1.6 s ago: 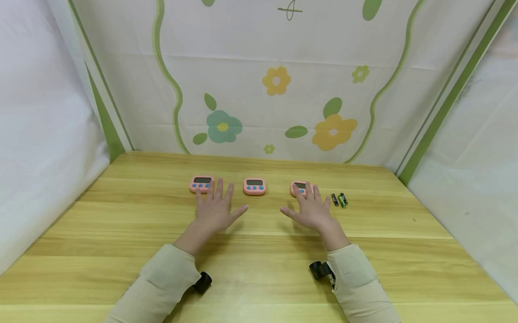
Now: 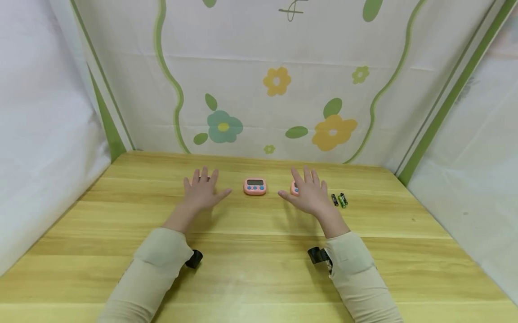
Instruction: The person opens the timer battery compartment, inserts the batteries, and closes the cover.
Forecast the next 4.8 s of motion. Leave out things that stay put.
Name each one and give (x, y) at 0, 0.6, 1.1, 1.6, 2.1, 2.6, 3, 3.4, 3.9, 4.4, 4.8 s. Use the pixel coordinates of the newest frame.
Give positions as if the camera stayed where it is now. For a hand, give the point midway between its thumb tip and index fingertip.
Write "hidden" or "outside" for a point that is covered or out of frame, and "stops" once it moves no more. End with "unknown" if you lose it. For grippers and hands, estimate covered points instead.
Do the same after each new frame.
pink digital timer: (203, 183) (203, 183) (207, 183) (207, 184) (206, 184) (207, 184) (217, 182) (233, 184) (249, 193) (256, 199) (256, 196)
left hand: (222, 180) (207, 183) (205, 185) (204, 184) (201, 183) (203, 184) (213, 183) (229, 185) (245, 194) (251, 198) (252, 194)

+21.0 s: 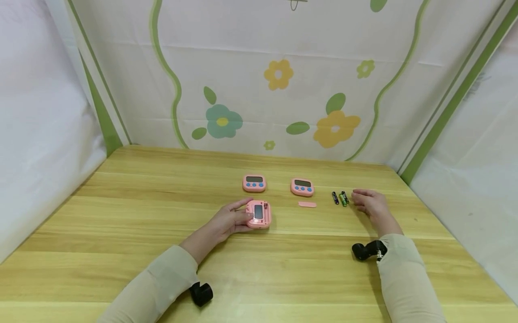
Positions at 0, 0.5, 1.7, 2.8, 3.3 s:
black AAA battery: (345, 196) (345, 196) (346, 196) (352, 184) (337, 182)

